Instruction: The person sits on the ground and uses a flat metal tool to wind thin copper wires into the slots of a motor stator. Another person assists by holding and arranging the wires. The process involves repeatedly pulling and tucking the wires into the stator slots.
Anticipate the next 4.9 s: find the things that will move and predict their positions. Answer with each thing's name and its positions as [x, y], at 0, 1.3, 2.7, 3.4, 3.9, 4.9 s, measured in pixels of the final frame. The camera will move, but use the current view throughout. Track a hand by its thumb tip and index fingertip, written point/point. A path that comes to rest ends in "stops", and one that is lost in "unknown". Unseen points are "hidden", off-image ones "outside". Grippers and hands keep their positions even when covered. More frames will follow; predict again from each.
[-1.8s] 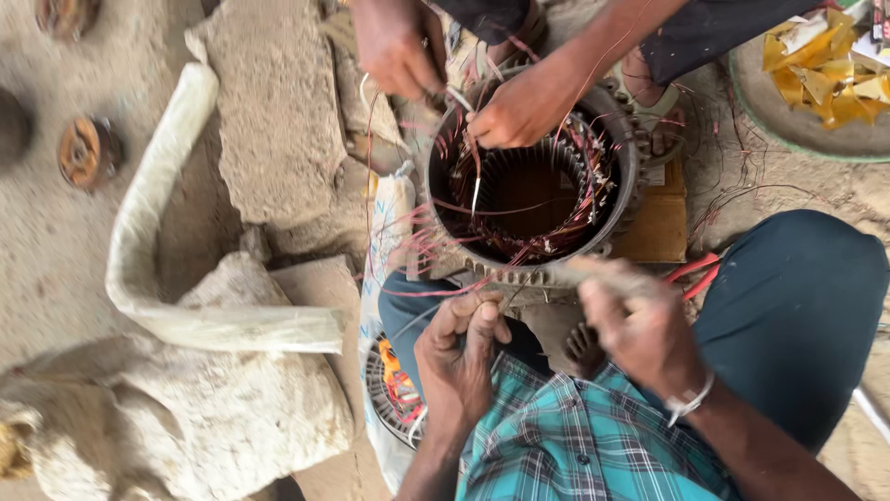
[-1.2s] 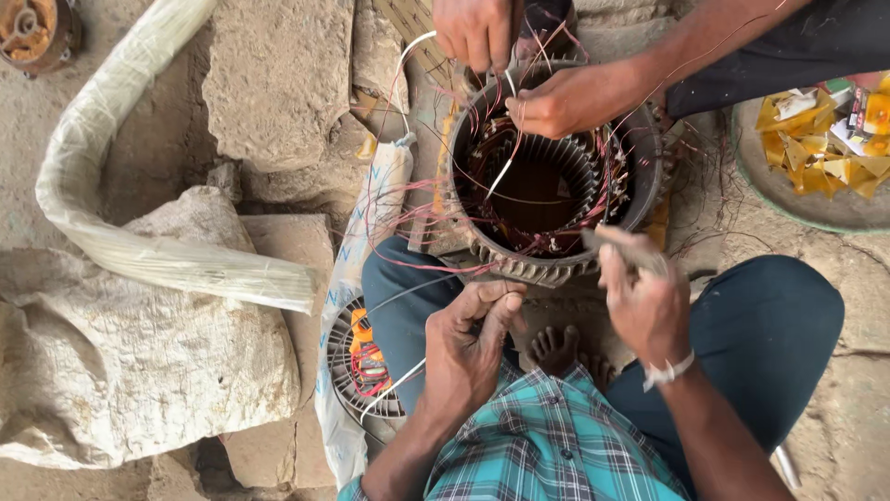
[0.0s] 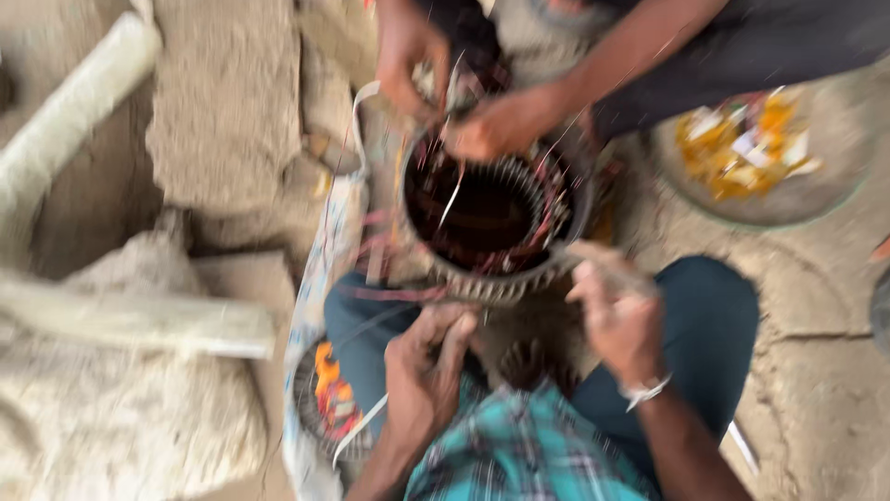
flat metal scraping blade: [605, 269] [605, 270] [538, 332] [581, 269] [600, 264] [608, 264]
thin copper wire lead: hidden [479, 301] [481, 308] [476, 309] [470, 307] [642, 405]
left hand: [466, 325]/[469, 317] [429, 300]/[450, 295] [498, 351]/[515, 329] [498, 348]/[501, 335] [435, 307]/[457, 308] [625, 419]/[649, 401]
right hand: [583, 278]/[573, 264] [585, 269]/[578, 251] [504, 320]/[491, 312] [557, 270]/[547, 251] [579, 261]/[573, 246] [583, 275]/[577, 262]

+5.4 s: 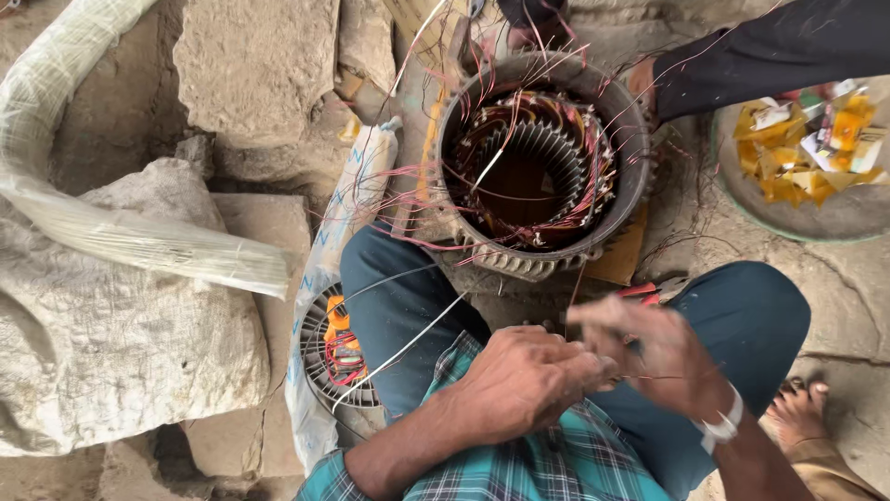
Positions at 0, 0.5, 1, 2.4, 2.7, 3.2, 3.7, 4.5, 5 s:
flat metal scraping blade: [612, 334] [599, 357] [622, 339] [607, 273] [606, 337] [669, 255] [635, 261] [675, 303] [624, 268]
thin copper wire lead: [612, 373] [553, 312] [551, 304] [526, 288] [535, 289] [632, 317] [662, 400] [568, 320] [541, 303]
left hand: [583, 400]/[608, 376] [571, 371]/[566, 359] [552, 346]/[562, 331] [494, 301]/[514, 302] [514, 296]/[532, 295] [684, 420]/[692, 407] [649, 419]/[666, 403] [587, 398]/[609, 369] [556, 354]/[569, 337]
right hand: [584, 329]/[568, 306] [576, 341]/[562, 326] [581, 321]/[570, 312] [568, 264]/[553, 257] [562, 317]/[551, 306] [654, 260]/[627, 257] [605, 262]/[598, 248] [618, 292]/[611, 283] [589, 268]/[587, 258]

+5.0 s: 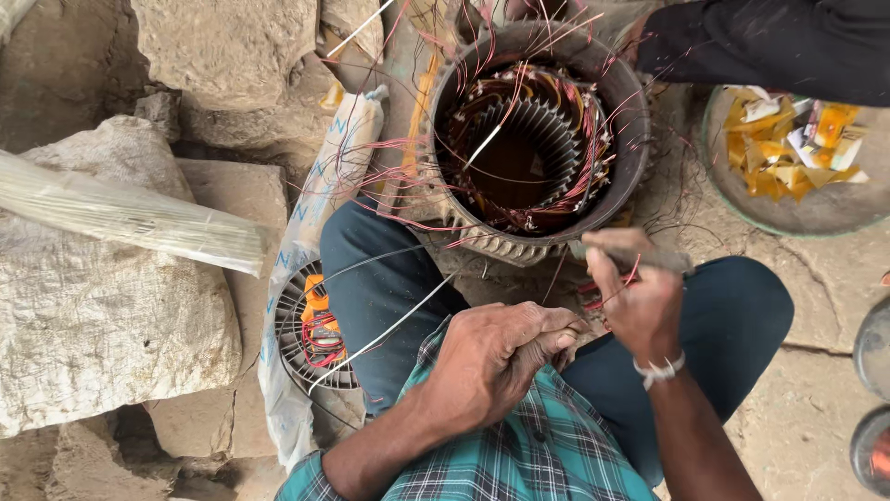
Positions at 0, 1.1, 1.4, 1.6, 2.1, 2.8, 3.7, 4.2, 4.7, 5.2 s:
flat metal scraping blade: [630, 256] [534, 322] [611, 244] [568, 315] [571, 234] [618, 340] [671, 251] [642, 308] [662, 250] [612, 275]
thin copper wire lead: [549, 289] [468, 251] [478, 252] [484, 253] [500, 256] [508, 287] [616, 298] [585, 303] [575, 292] [562, 288]
left hand: [562, 344]/[577, 326] [449, 260]/[477, 257] [474, 278]/[496, 282] [502, 279]/[522, 281] [506, 281]/[528, 289] [517, 326]/[500, 310] [626, 393]/[576, 379] [590, 366]/[554, 377] [570, 348]/[530, 367] [562, 342]/[521, 360]
right hand: [594, 254]/[592, 244] [517, 303]/[517, 286] [583, 242]/[582, 227] [536, 301]/[527, 275] [549, 263]/[532, 262] [575, 354]/[556, 346] [647, 252]/[642, 235] [597, 288]/[587, 272] [623, 246]/[615, 233] [582, 261]/[574, 252]

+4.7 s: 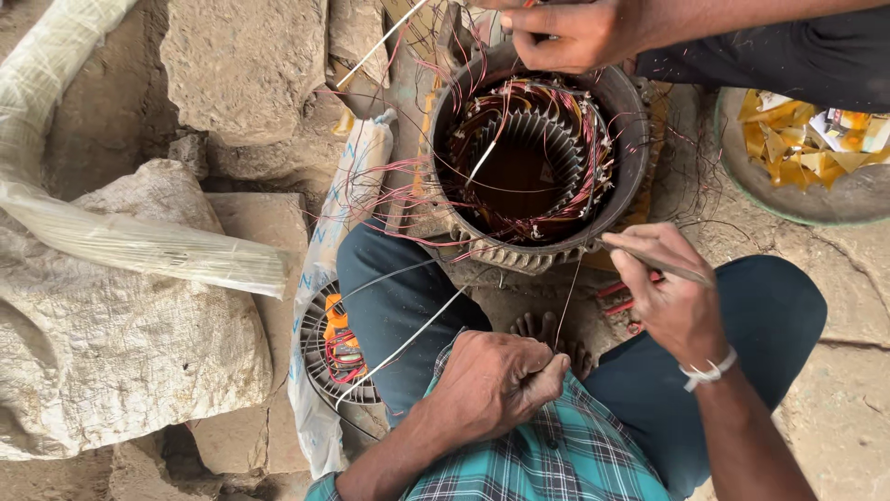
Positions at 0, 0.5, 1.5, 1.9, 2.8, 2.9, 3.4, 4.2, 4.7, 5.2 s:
flat metal scraping blade: [654, 262] [602, 290] [594, 346] [620, 256] [609, 269] [591, 329] [717, 285] [662, 264] [632, 268] [665, 255]
thin copper wire lead: [565, 309] [551, 306] [546, 295] [584, 307] [543, 300] [549, 300] [577, 299] [620, 297] [588, 304] [564, 288]
left hand: [561, 365]/[525, 384] [553, 359]/[515, 378] [513, 361]/[510, 343] [555, 384]/[560, 353] [513, 325]/[540, 334] [505, 316]/[531, 320] [510, 331]/[525, 309] [653, 402]/[687, 391] [586, 392]/[617, 369] [538, 333]/[537, 321]
right hand: [615, 260]/[607, 247] [572, 278]/[564, 269] [559, 323]/[546, 307] [600, 262]/[592, 249] [581, 246]/[575, 227] [557, 299]/[547, 280] [671, 271]/[671, 255] [632, 266]/[622, 253] [597, 274]/[585, 261] [634, 248]/[625, 236]

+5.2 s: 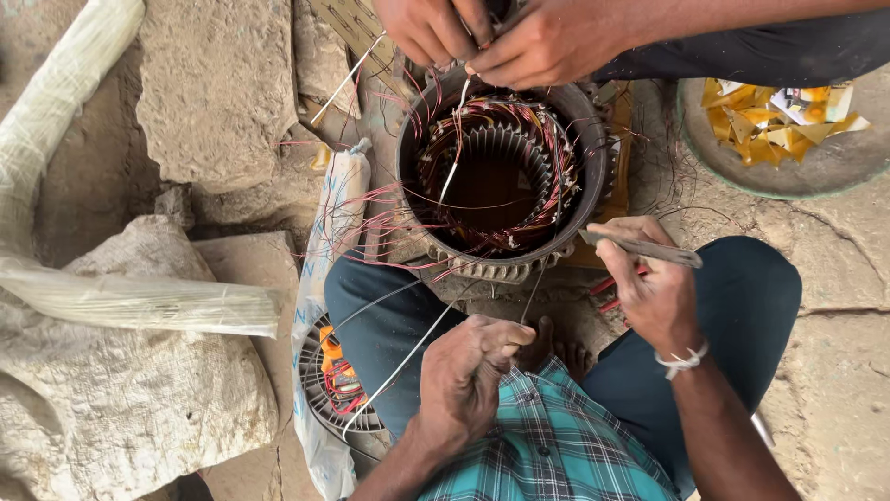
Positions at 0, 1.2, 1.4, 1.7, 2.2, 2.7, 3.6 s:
flat metal scraping blade: [640, 248] [723, 268] [723, 260] [718, 259] [714, 270] [735, 276] [760, 309]
thin copper wire lead: [531, 295] [435, 238] [456, 224] hidden hidden hidden hidden
left hand: [513, 342]/[510, 330] [425, 256]/[429, 250] [456, 245]/[457, 251] [440, 181]/[439, 191] [430, 178]/[430, 184] [460, 169]/[472, 164] [542, 205]/[551, 196]
right hand: [609, 245]/[599, 234] [702, 259]/[712, 246] [698, 252]/[709, 237] [699, 252]/[714, 237] [699, 264]/[710, 249] [719, 270]/[733, 252] [740, 297]/[741, 282]

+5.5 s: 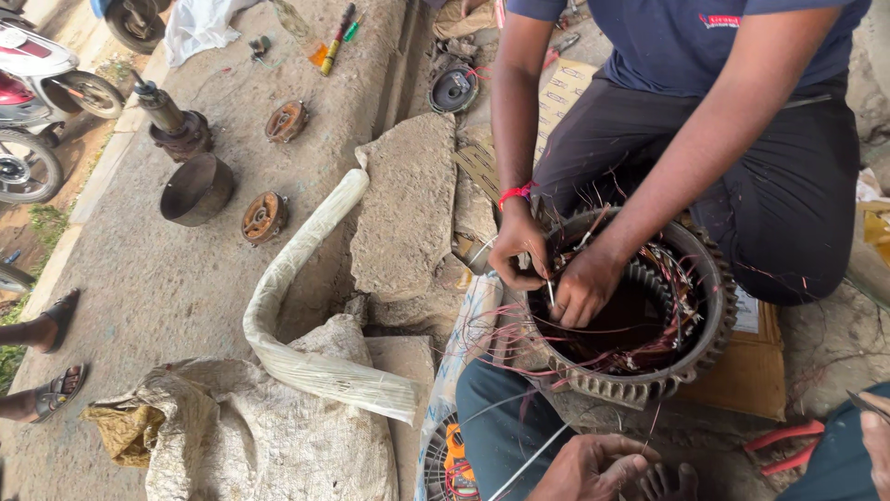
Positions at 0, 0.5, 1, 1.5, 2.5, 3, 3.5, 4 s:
flat metal scraping blade: hidden [765, 398] [692, 356] [702, 351] [651, 429] [692, 363] [659, 383] [725, 338]
thin copper wire lead: [649, 429] [647, 392] [617, 382] [613, 390] [593, 387] [587, 393] [581, 395] [597, 407]
left hand: [646, 456]/[653, 454] [635, 419]/[645, 415] [601, 391]/[615, 402] [603, 402]/[610, 416] [591, 403]/[597, 418] [599, 412]/[602, 426] [595, 420]/[599, 438] [592, 424]/[595, 425]

